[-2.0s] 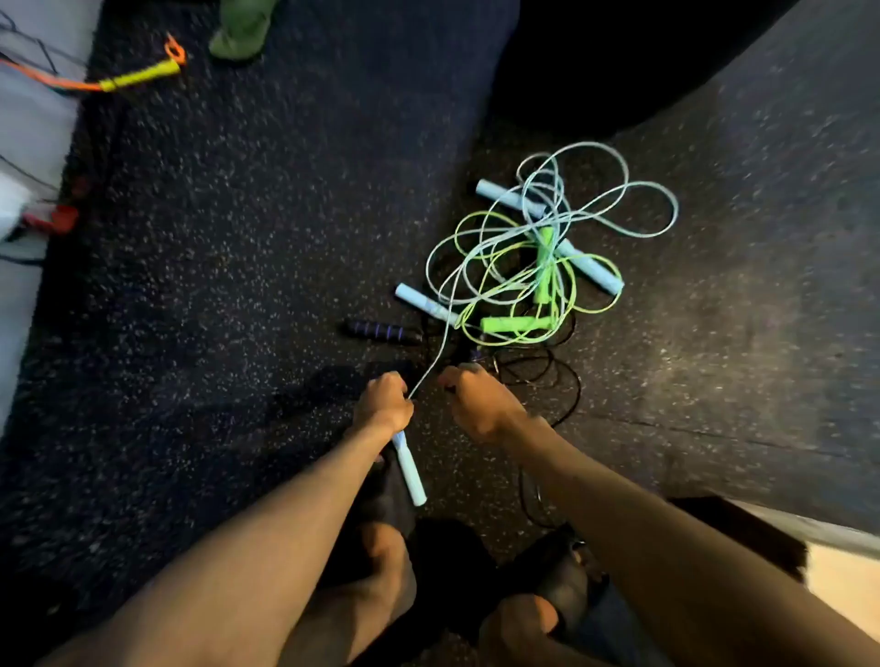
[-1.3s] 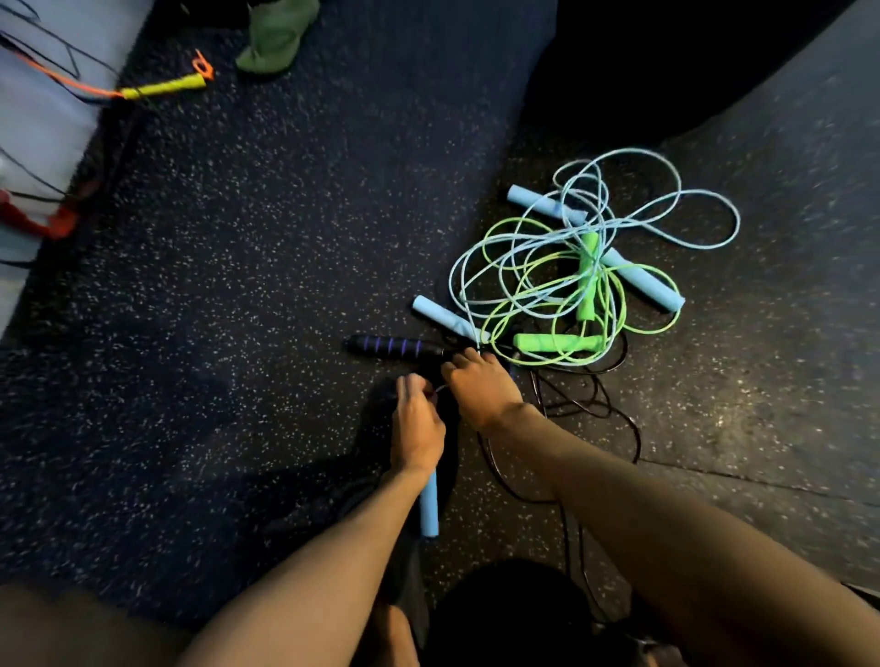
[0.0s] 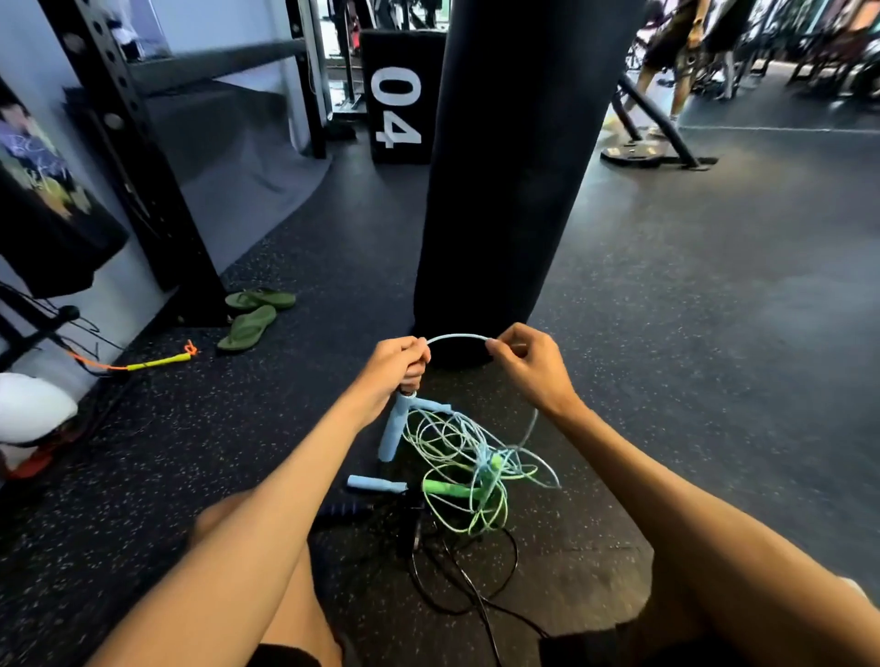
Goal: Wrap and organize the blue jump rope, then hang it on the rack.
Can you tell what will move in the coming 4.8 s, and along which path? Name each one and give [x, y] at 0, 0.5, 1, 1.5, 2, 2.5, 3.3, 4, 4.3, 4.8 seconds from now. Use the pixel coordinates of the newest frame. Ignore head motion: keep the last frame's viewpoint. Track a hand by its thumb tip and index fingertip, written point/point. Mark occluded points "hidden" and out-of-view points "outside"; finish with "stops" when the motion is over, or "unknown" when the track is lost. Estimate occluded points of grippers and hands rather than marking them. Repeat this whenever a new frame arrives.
light blue jump rope: [426, 378] [431, 369] [431, 377] [453, 397] [432, 369] [409, 376] [455, 374] [421, 375] [443, 397] [450, 364]
left hand: [422, 341]/[426, 362] [401, 307]/[416, 309] [437, 335]/[439, 345] [473, 356]/[468, 380] [405, 308]/[416, 316] [411, 319]/[421, 333] [442, 324]/[446, 344] [427, 339]/[429, 354] [465, 366]/[461, 393] [430, 324]/[441, 330]
right hand: [491, 341]/[496, 355] [476, 410]/[486, 409] [468, 375]/[470, 384] [494, 341]/[492, 350] [477, 429]/[487, 435] [459, 402]/[460, 414] [493, 356]/[501, 365] [463, 391]/[466, 396] [481, 361]/[486, 365] [484, 383]/[488, 385]

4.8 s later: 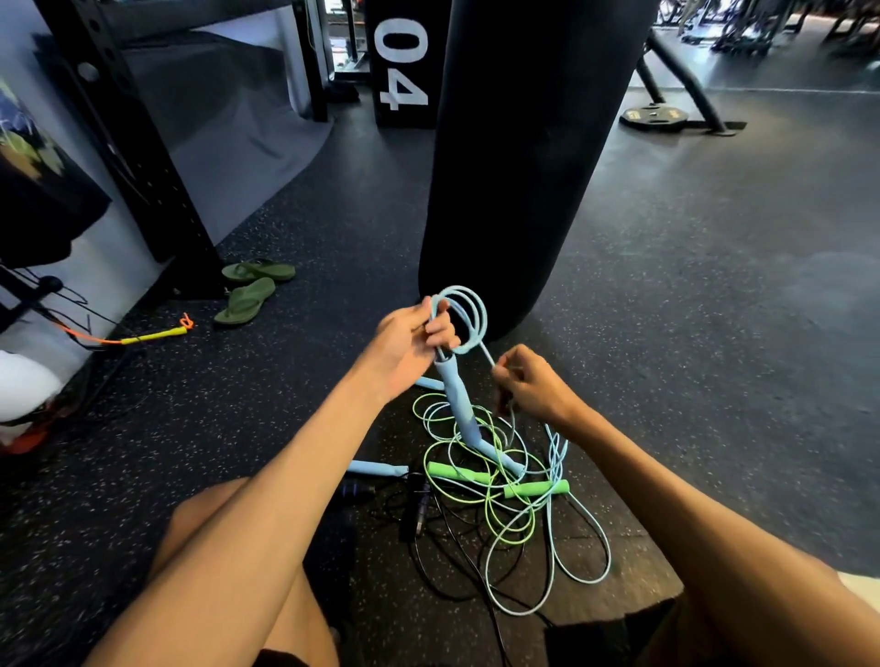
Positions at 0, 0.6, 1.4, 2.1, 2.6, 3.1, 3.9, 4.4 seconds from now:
light blue jump rope: [457, 347] [437, 370] [429, 336] [444, 384] [463, 353] [423, 336] [461, 387] [441, 329]
left hand: [435, 301]/[447, 308] [443, 342]/[448, 358] [399, 291]/[415, 297] [464, 353]/[466, 374] [447, 302]/[448, 323] [396, 294]/[409, 300] [474, 343]/[472, 376] [408, 286]/[422, 303]
right hand: [494, 368]/[499, 369] [478, 366]/[482, 376] [484, 394]/[490, 397] [491, 352]/[489, 359] [496, 345]/[506, 360] [490, 420]/[499, 419] [489, 343]/[492, 349] [489, 401]/[503, 415]

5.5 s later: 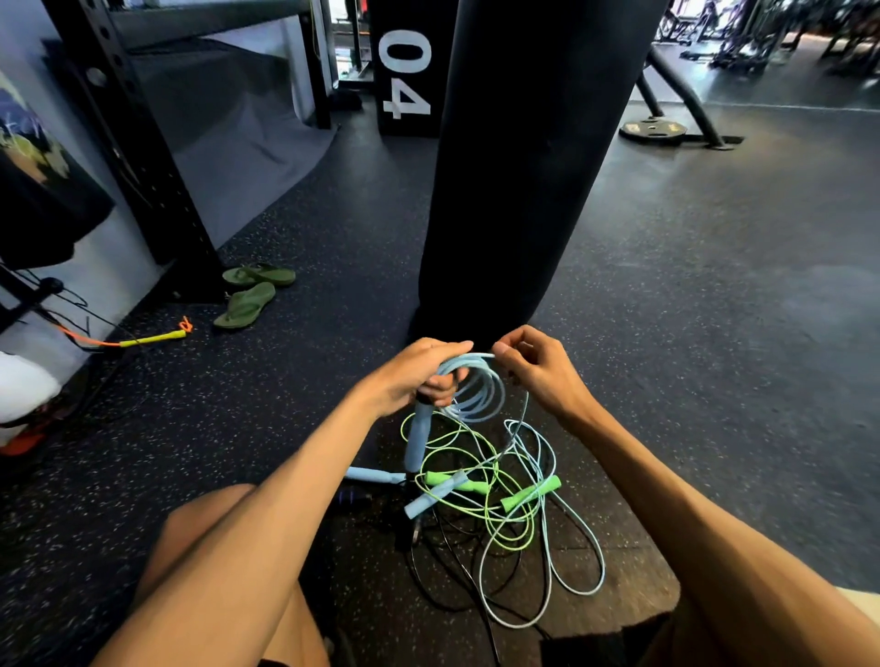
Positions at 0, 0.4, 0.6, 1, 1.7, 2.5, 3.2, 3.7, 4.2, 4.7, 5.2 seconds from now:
light blue jump rope: [461, 392] [447, 344] [419, 337] [426, 345] [455, 365] [432, 346] [456, 379] [426, 335] [452, 350] [456, 389] [428, 334]
left hand: [471, 340]/[466, 375] [416, 297]/[436, 314] [398, 294]/[415, 304] [436, 340]/[434, 354] [446, 313]/[441, 341] [440, 340]/[439, 352] [456, 325]/[452, 354] [405, 294]/[420, 304] [461, 347]/[451, 360] [466, 344]/[456, 369] [398, 291]/[414, 304]
right hand: [496, 345]/[497, 354] [485, 395]/[490, 414] [479, 437]/[487, 444] [466, 390]/[466, 400] [484, 357]/[488, 382] [457, 389]/[460, 400] [497, 358]/[492, 369] [473, 411]/[477, 413] [467, 373]/[463, 397] [510, 351]/[505, 368] [481, 402]/[486, 408]

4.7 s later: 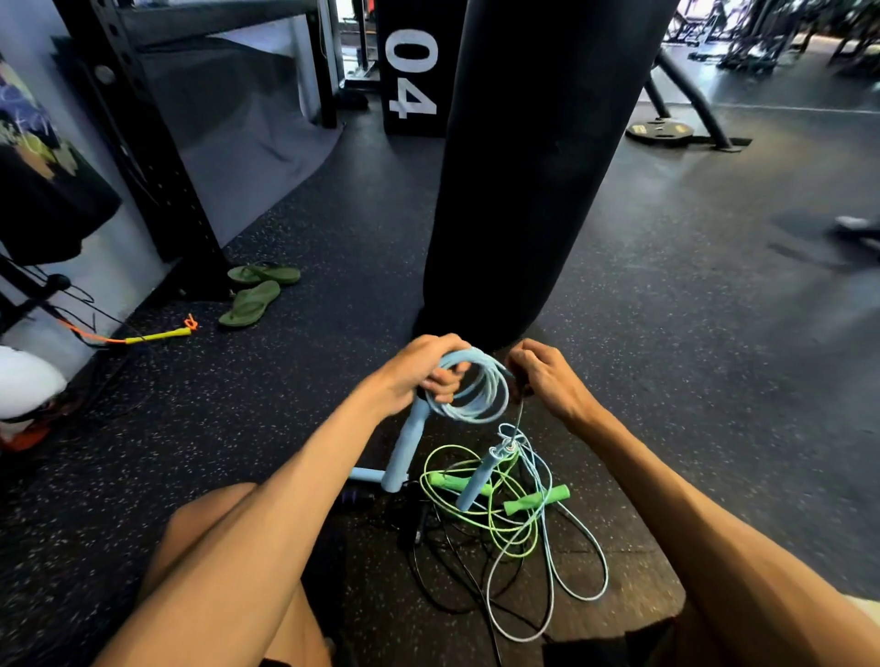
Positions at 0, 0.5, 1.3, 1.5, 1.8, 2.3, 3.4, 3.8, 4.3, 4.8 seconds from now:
light blue jump rope: [462, 391] [434, 335] [456, 387] [422, 419] [314, 421] [75, 439] outside outside outside outside
left hand: [473, 345]/[462, 370] [405, 291]/[421, 304] [462, 374]/[446, 393] [427, 386]/[418, 413] [310, 365]/[306, 407] [32, 394]/[34, 421] outside outside outside outside
right hand: [517, 352]/[511, 369] [486, 403]/[492, 410] [476, 395]/[480, 392] [449, 400]/[446, 385] [334, 393]/[331, 376] [63, 405]/[75, 401] outside outside outside [59, 495]/[61, 502]

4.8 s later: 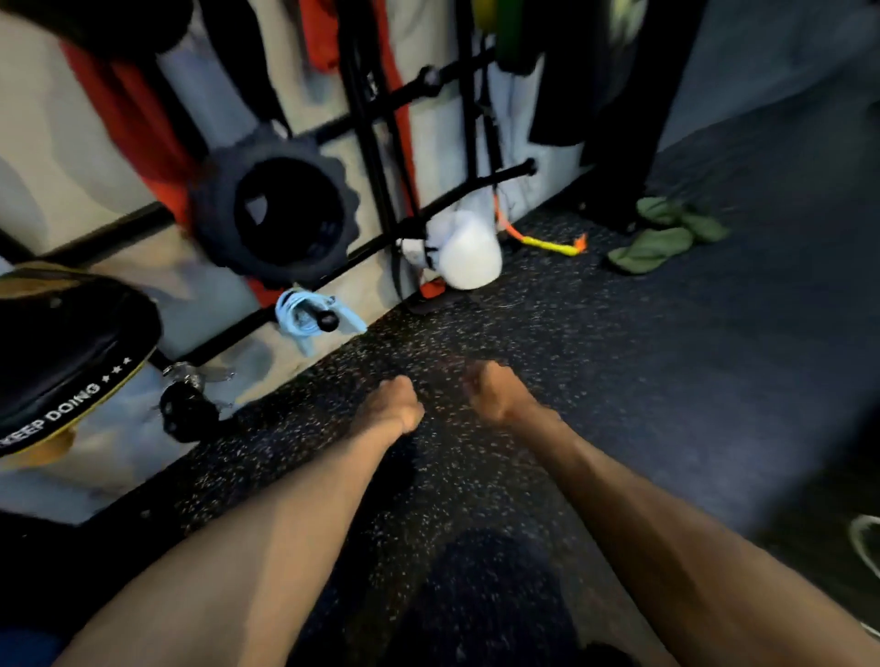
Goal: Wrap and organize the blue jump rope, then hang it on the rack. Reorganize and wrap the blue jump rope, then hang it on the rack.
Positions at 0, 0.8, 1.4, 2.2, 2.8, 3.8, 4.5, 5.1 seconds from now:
left hand: [414, 404]/[409, 404] outside outside outside outside outside outside outside
right hand: [469, 389]/[465, 393] outside outside outside outside outside outside outside

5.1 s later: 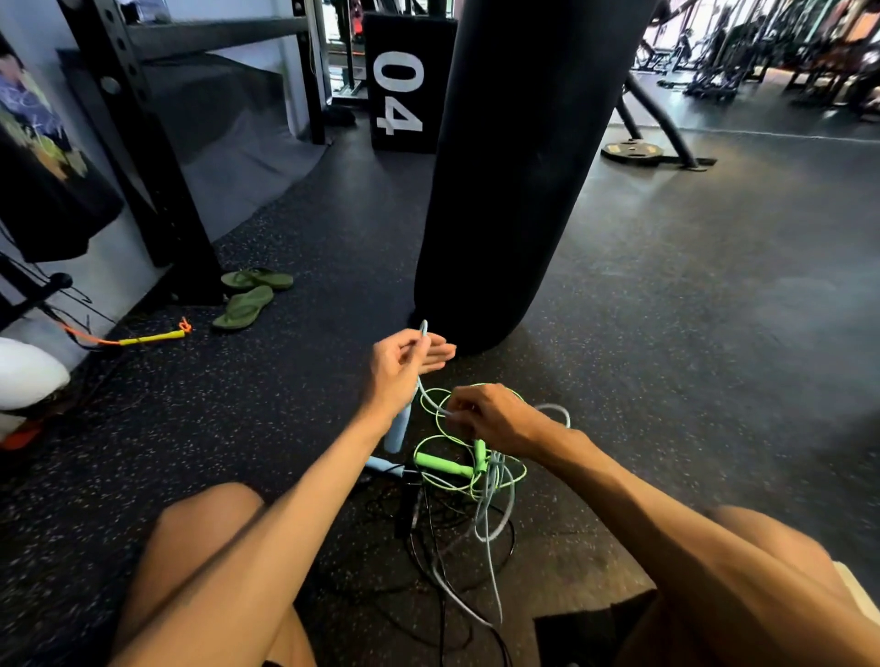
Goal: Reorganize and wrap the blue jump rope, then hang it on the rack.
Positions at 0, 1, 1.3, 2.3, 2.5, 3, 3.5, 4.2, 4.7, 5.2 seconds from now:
light blue jump rope: [426, 399] [446, 403] [424, 389] [455, 391] [425, 364] [420, 380] [458, 415] [406, 356] [434, 395] [461, 404]
left hand: [426, 341]/[440, 347] [422, 337]/[430, 344] [393, 323]/[410, 324] [444, 336]/[438, 359] [394, 310]/[405, 318] [429, 341]/[439, 356] [477, 375]/[460, 401] [382, 312]/[395, 319] [446, 370]/[449, 386] [464, 356]/[445, 380]
right hand: [451, 411]/[457, 420] [486, 388]/[503, 396] [470, 435]/[477, 435] [487, 353]/[488, 371] [480, 392]/[494, 414] [460, 404]/[464, 411] [494, 351]/[494, 358] [482, 426]/[492, 430] [463, 389]/[466, 397] [492, 344]/[493, 366]

